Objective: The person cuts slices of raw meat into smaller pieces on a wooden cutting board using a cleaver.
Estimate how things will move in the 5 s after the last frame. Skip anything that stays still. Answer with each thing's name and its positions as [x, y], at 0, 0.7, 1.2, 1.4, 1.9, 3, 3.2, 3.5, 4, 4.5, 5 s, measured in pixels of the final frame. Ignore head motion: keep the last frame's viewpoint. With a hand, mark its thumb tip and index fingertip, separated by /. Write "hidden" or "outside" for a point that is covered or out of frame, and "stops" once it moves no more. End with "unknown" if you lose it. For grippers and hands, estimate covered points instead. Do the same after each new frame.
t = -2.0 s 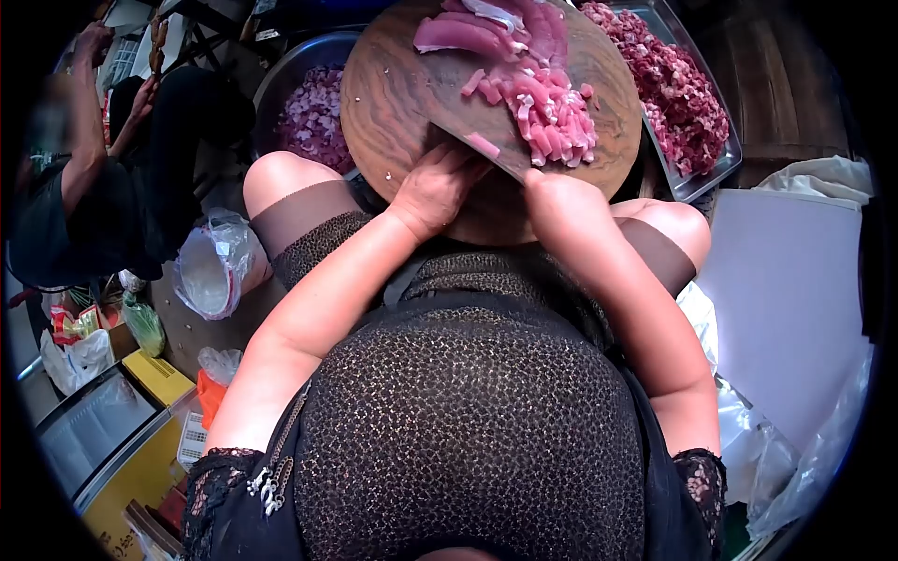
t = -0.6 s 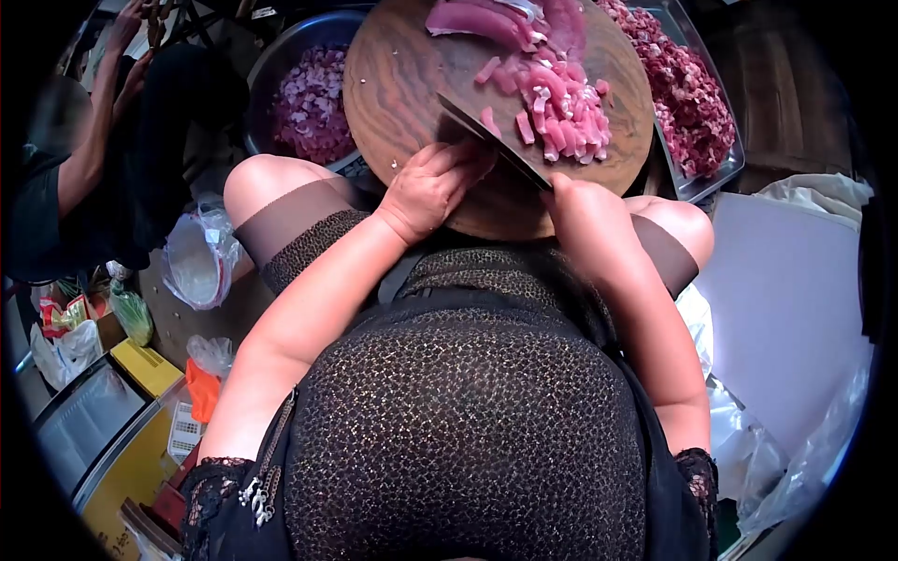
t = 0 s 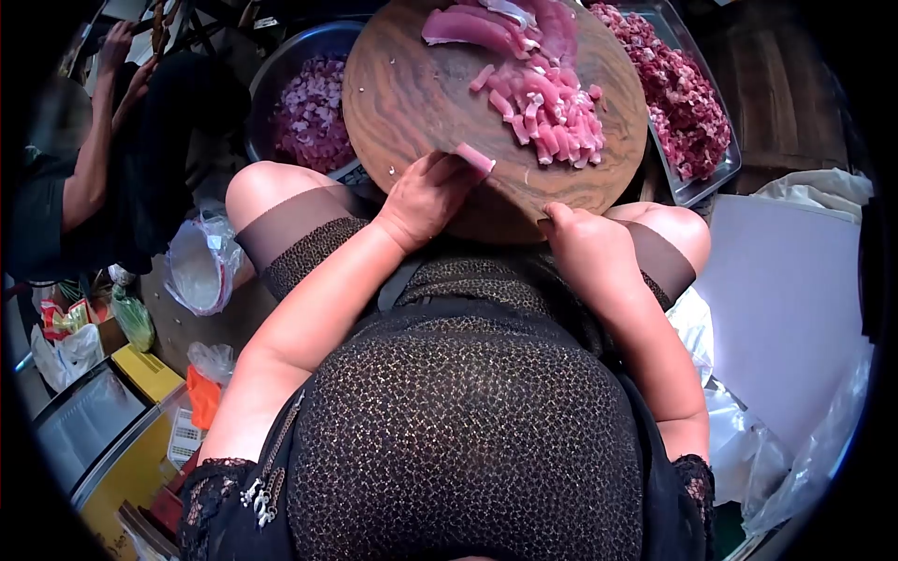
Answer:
cleaver with wooden handle: [494, 185] [481, 182] [453, 133] [469, 196] [445, 164] [394, 156] [451, 161] [578, 146] [503, 153] [459, 118] [656, 132]
short slice of raw meat: [464, 160] [462, 172] [452, 180] [449, 183] [444, 189] [421, 133] [421, 133] [432, 134] [446, 135] hidden hidden
left hand: [462, 190]/[475, 175] [456, 196]/[471, 177] [446, 205]/[453, 186] [443, 201]/[460, 184] [426, 205]/[435, 187] [436, 209]/[442, 194] [430, 182]/[431, 166] [459, 107]/[447, 82] [446, 158]/[432, 123] [439, 155]/[439, 128] [507, 99]/[497, 68]
right hand: [553, 222]/[559, 221] [544, 230]/[548, 224] [502, 191]/[517, 191] [527, 231]/[535, 232] [508, 217]/[520, 215] [452, 198]/[469, 198] [512, 206]/[522, 202] [607, 211]/[606, 216] [546, 218]/[548, 209] [511, 173]/[516, 180] [657, 169]/[658, 180]

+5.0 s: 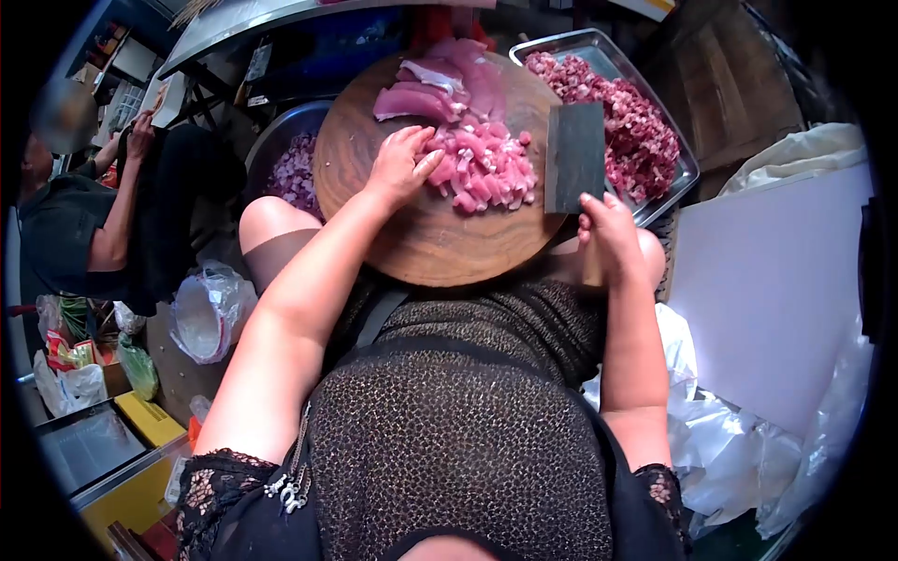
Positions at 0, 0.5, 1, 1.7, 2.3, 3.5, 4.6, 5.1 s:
cleaver with wooden handle: [575, 158] [522, 181] [380, 158] [356, 113] [545, 84] [540, 83] [556, 95] [554, 93]
curved slice of raw meat: [413, 104] [413, 104] [413, 104] [413, 104] [413, 104] [421, 108] [419, 203] [440, 190]
large pile of meat strips: [481, 165] [490, 173] [369, 125] hidden hidden hidden hidden hidden
left hand: [442, 158]/[433, 133] [499, 169]/[482, 132] [373, 116]/[340, 88] [224, 128]/[208, 120] [321, 99]/[319, 91] [408, 117]/[401, 100] [416, 221]/[402, 209] [423, 203]/[440, 185]
right hand: [582, 192]/[587, 202] [514, 219]/[519, 227] [386, 180]/[393, 187] [390, 161]/[388, 155] [561, 123]/[564, 125] [551, 118]/[550, 120] [564, 130]/[564, 133] [562, 130]/[557, 131]

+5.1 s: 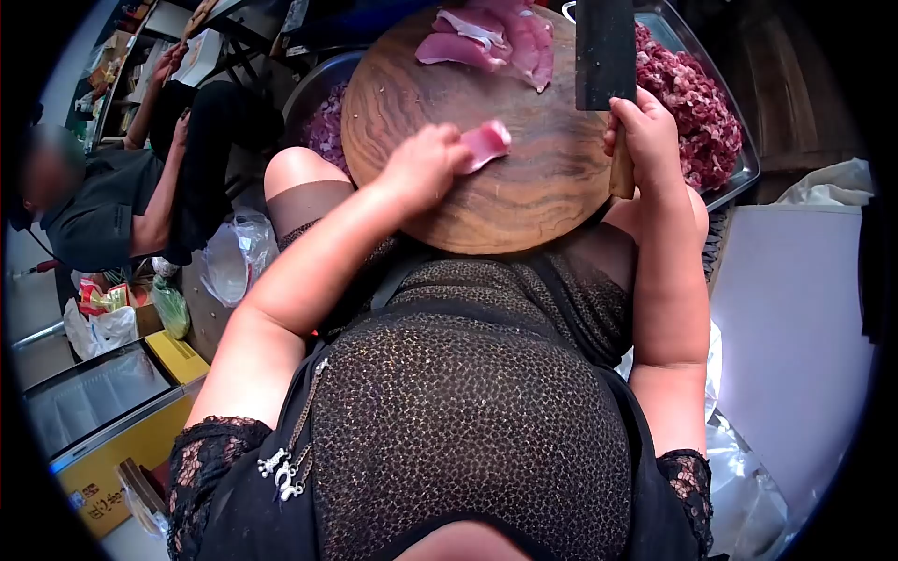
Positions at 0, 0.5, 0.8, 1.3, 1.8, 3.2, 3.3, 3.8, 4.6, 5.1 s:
cleaver with wooden handle: [605, 53] [504, 135] [486, 142] [466, 119] [486, 150] [478, 156] [474, 147] [473, 164] [447, 157] [463, 180]
curved slice of raw meat: [473, 150] [461, 158] [481, 129] [479, 134] [478, 139] [470, 149] [471, 153] [470, 160] [458, 165] [451, 168]
left hand: [451, 163]/[470, 146] [435, 200]/[440, 186] [479, 154]/[494, 133] [484, 152]/[495, 132] [479, 162]/[490, 144] [470, 169]/[481, 153] [470, 171]/[482, 154] [460, 182]/[477, 164] [453, 189]/[468, 169] [449, 195]/[462, 175]
right hand: [612, 97]/[607, 97] [551, 204]/[550, 174] [541, 211]/[533, 177] [522, 167]/[524, 166] [545, 198]/[547, 191] [534, 201]/[540, 201] [528, 196]/[536, 198] [528, 207]/[533, 204] [501, 197]/[507, 198] [519, 220]/[521, 218]

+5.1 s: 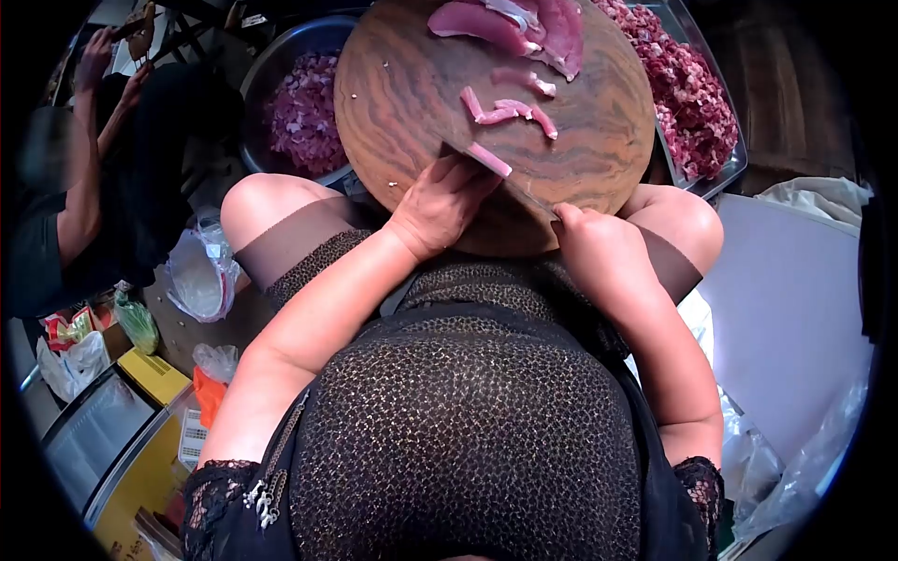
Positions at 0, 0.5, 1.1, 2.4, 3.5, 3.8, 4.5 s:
cleaver with wooden handle: [502, 181] [497, 184] [486, 184] [471, 184] [396, 159] [518, 133] [563, 149]
curved slice of raw meat: [483, 164] [479, 171] [474, 183] [460, 196] hidden hidden hidden
fat-edged slice of raw meat: [477, 22] [477, 22] [477, 22] [477, 22] [477, 22] [477, 22] [481, 43]
small pile of meat strips: [511, 111] [511, 111] [511, 111] [511, 111] [511, 111] [524, 112] [565, 98]
left hand: [480, 194]/[498, 173] [473, 201]/[494, 178] [464, 208]/[486, 187] [443, 207]/[453, 192] [455, 217]/[457, 208] [449, 150]/[438, 134] [460, 62]/[446, 47]
right hand: [568, 230]/[567, 225] [562, 233]/[561, 222] [551, 234]/[555, 231] [534, 239]/[539, 229] [474, 208]/[485, 209] [561, 198]/[569, 194] [591, 196]/[597, 208]

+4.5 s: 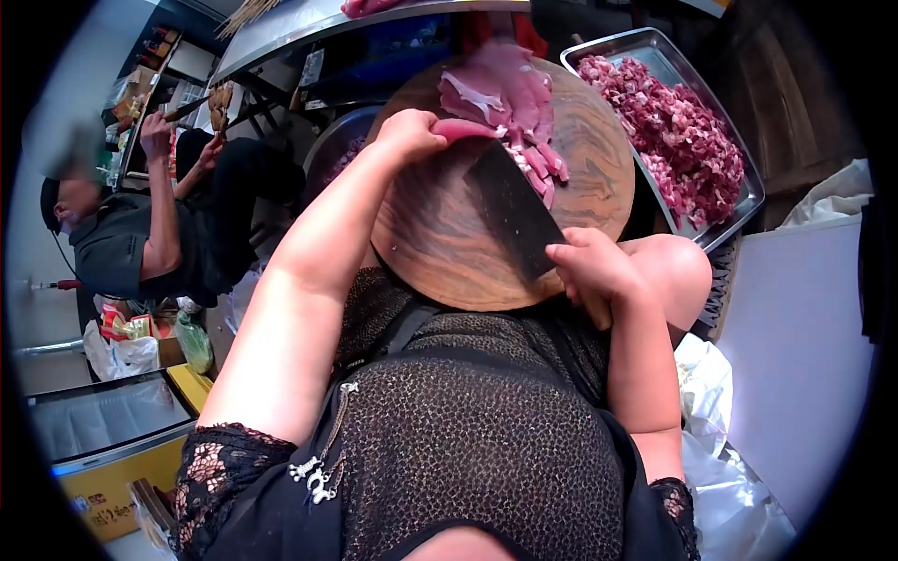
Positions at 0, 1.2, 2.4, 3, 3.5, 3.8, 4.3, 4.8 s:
cleaver with wooden handle: [516, 210] [531, 195] [417, 195] [549, 221] [550, 222] [532, 210] [484, 207] [480, 165]
fat-edged slice of raw meat: [460, 129] [450, 228] [446, 204] [448, 201] [448, 202] [455, 223] [473, 189] [472, 195]
left hand: [445, 147]/[437, 135] [459, 204]/[458, 185] [401, 191]/[403, 172] [411, 197]/[411, 192] [425, 207]/[427, 210] [436, 266]/[444, 253] [477, 214]/[484, 199] [475, 220]/[480, 207]
right hand: [548, 249]/[556, 260] [549, 234]/[554, 241] [468, 206]/[484, 209] [592, 265]/[613, 270] [582, 266]/[600, 271] [564, 276]/[576, 275] [539, 264]/[540, 264] [524, 219]/[531, 220]

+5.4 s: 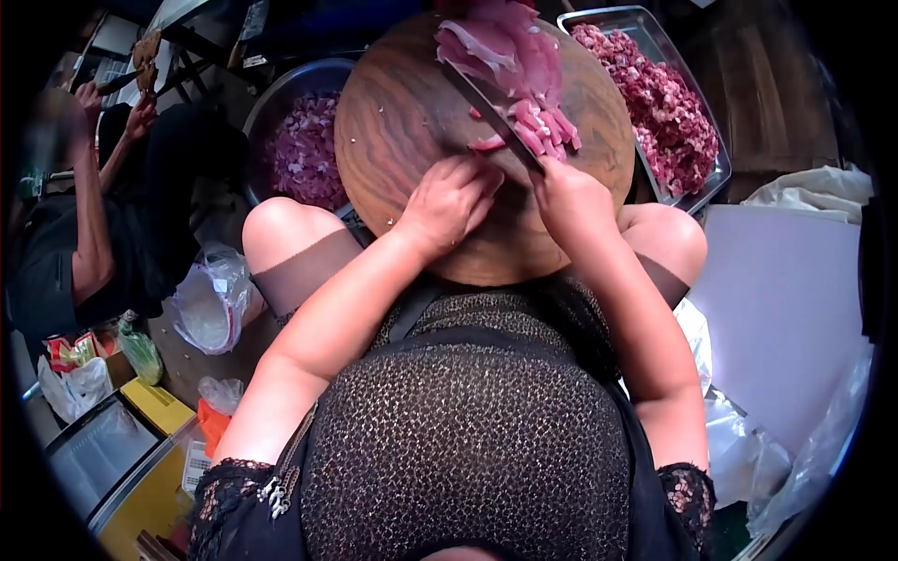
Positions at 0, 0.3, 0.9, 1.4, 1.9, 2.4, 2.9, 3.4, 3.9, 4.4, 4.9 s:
cleaver with wooden handle: [491, 115] [500, 185] [493, 188] [521, 125] [491, 189] [486, 193] [462, 152] [440, 186] [461, 197] [462, 215] [437, 159]
fat-edged slice of raw meat: [491, 174] [483, 175] [481, 185] [483, 185] [480, 180] [479, 193] [468, 195] [464, 202] [460, 208] [456, 215] [452, 224]
left hand: [488, 195]/[500, 173] [487, 198]/[494, 178] [481, 201]/[484, 189] [477, 211]/[483, 188] [478, 212]/[488, 189] [471, 216]/[482, 194] [464, 219]/[475, 200] [464, 224]/[479, 201] [462, 228]/[469, 212] [451, 237]/[460, 219] [445, 247]/[454, 224]
right hand: [537, 178]/[545, 180] [561, 232]/[565, 233] [556, 241]/[558, 240] [560, 180]/[570, 179] [551, 241]/[554, 238] [545, 242]/[550, 238] [518, 207]/[525, 206] [504, 218]/[509, 218] [514, 250]/[528, 250] [525, 262]/[530, 254] [496, 216]/[500, 209]

